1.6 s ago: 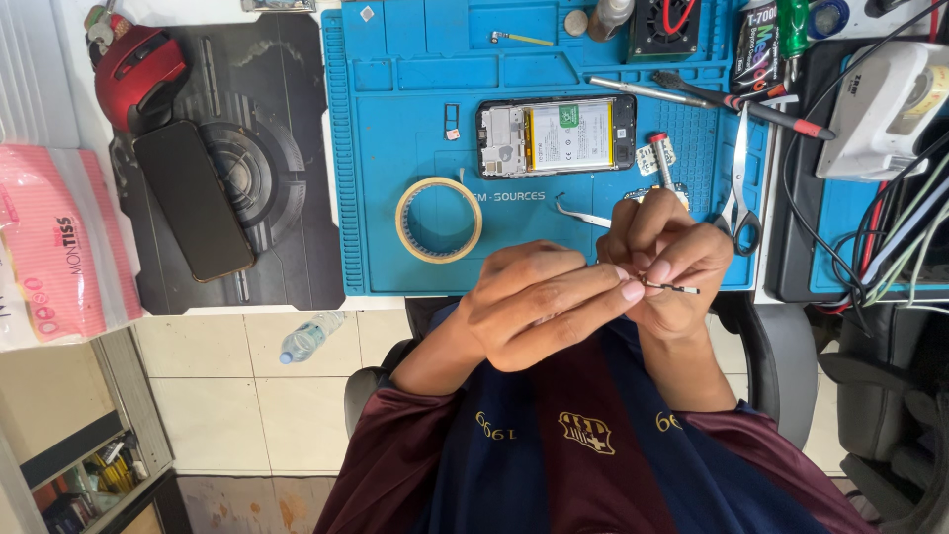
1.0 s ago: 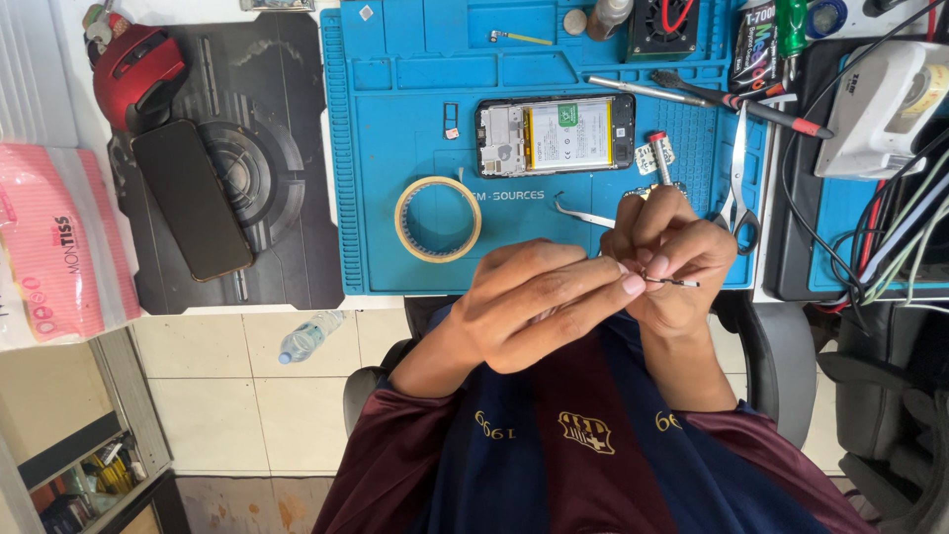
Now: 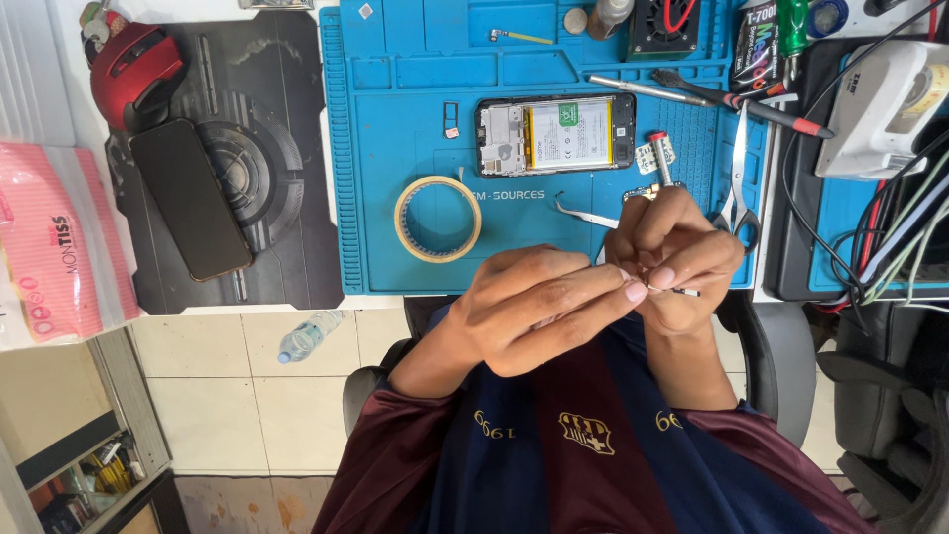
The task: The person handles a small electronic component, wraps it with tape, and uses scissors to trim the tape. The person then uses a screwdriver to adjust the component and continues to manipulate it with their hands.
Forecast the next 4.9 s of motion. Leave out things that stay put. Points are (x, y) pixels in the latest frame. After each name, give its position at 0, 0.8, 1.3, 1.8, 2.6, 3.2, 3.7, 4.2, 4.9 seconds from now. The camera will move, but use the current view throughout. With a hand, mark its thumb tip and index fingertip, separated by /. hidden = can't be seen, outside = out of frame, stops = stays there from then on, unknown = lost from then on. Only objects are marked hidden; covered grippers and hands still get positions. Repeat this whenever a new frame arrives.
small flex cable: (669, 289) (661, 283) (649, 267) (637, 235) (641, 239) (642, 241) (639, 244) (634, 214) (631, 225)
left hand: (622, 283)/(637, 280) (612, 282)/(640, 280) (629, 264)/(624, 254) (617, 252)/(616, 234) (616, 253)/(623, 236) (620, 258)/(621, 241) (631, 259)/(625, 244) (615, 226)/(612, 216) (597, 198)/(602, 203)
right hand: (641, 291)/(659, 279) (628, 274)/(641, 258) (630, 275)/(640, 248) (637, 255)/(637, 239) (627, 243)/(634, 224) (631, 243)/(641, 231) (636, 241)/(650, 236) (641, 215)/(651, 208) (653, 208)/(661, 209)

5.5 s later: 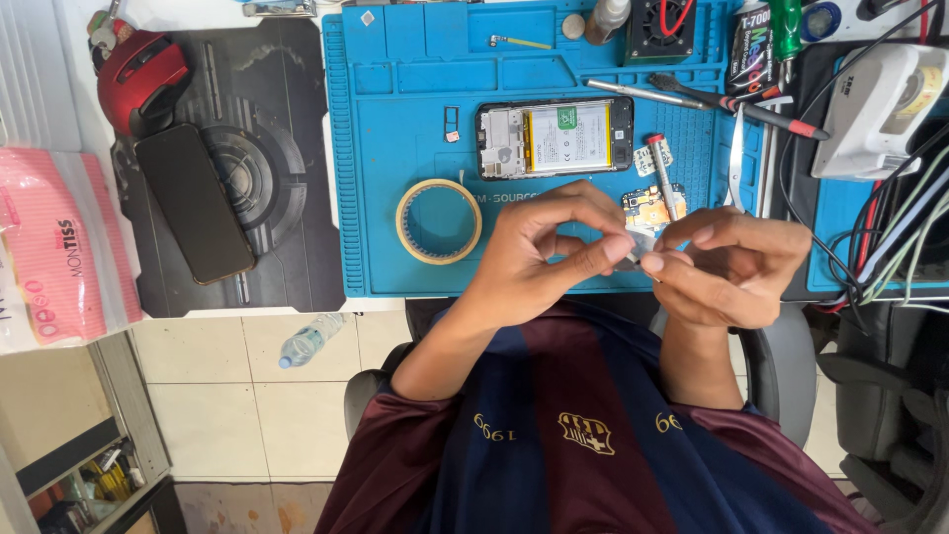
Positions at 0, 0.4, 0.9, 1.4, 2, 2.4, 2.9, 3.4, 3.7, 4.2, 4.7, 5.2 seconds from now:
small flex cable: (638, 260) (640, 248) (633, 232) (626, 225) (624, 222) (617, 224) (618, 224) (629, 207) (630, 205) (618, 202) (628, 194) (617, 192)
left hand: (618, 246)/(626, 240) (616, 238)/(615, 220) (630, 247)/(625, 232) (629, 236)/(616, 230) (629, 233)/(617, 223) (626, 232)/(609, 225) (630, 233)/(613, 223) (630, 225)/(625, 212) (623, 217)/(625, 211) (605, 204)/(605, 204) (622, 210)/(618, 197) (611, 201)/(609, 192)
right hand: (640, 245)/(660, 249) (650, 272)/(657, 236) (654, 242)/(651, 233) (642, 232)/(648, 223) (642, 228)/(647, 219) (629, 231)/(639, 223) (630, 231)/(639, 223) (654, 222)/(646, 217) (665, 212)/(646, 209) (668, 220)/(635, 206) (656, 202)/(649, 203) (644, 197)/(639, 208)

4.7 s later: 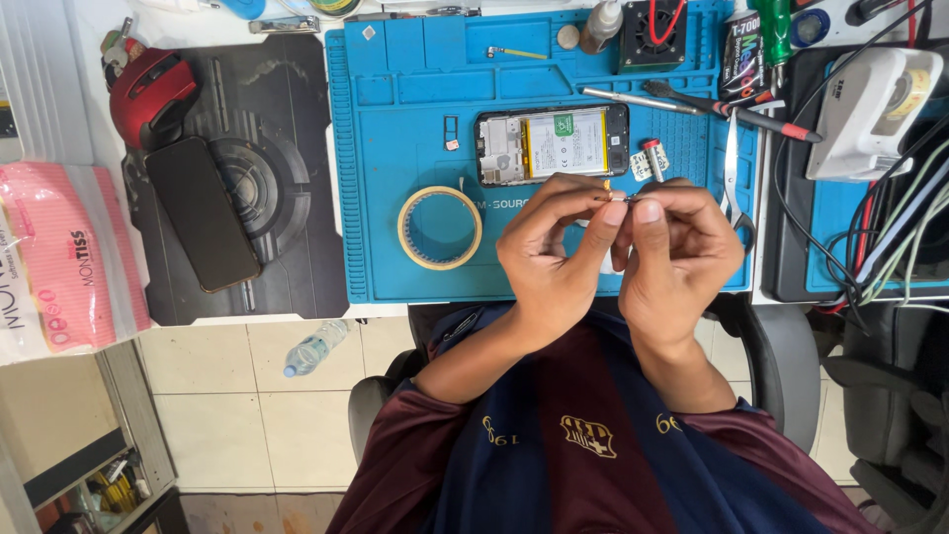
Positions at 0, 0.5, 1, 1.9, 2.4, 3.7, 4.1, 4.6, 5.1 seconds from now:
small flex cable: (621, 196) (610, 195) (594, 181) (576, 197) (584, 198) stops
small flat piece with white label: (648, 162) (648, 162) (648, 162) (648, 162) (648, 162) (680, 165) (676, 144) (615, 155) (604, 160)
red-capped precision screwdriver: (657, 172) (657, 172) (657, 172) (657, 172) (657, 172) (717, 124) (702, 124) (682, 124) (682, 124)
left hand: (615, 211)/(611, 199) (605, 203)/(602, 194) (516, 198)/(519, 183) (485, 265)/(449, 177) (473, 262)/(439, 167) (633, 168)/(651, 143) (658, 159)/(653, 142) (609, 168)/(609, 154) (598, 173)/(594, 158)
right hand: (648, 203)/(642, 205) (637, 199)/(632, 209) (614, 177)/(611, 177) (596, 197)/(611, 186) (705, 157)/(710, 142) (702, 148)/(705, 133) (681, 156)/(694, 127) (618, 163)/(634, 147) (610, 170)/(618, 155)

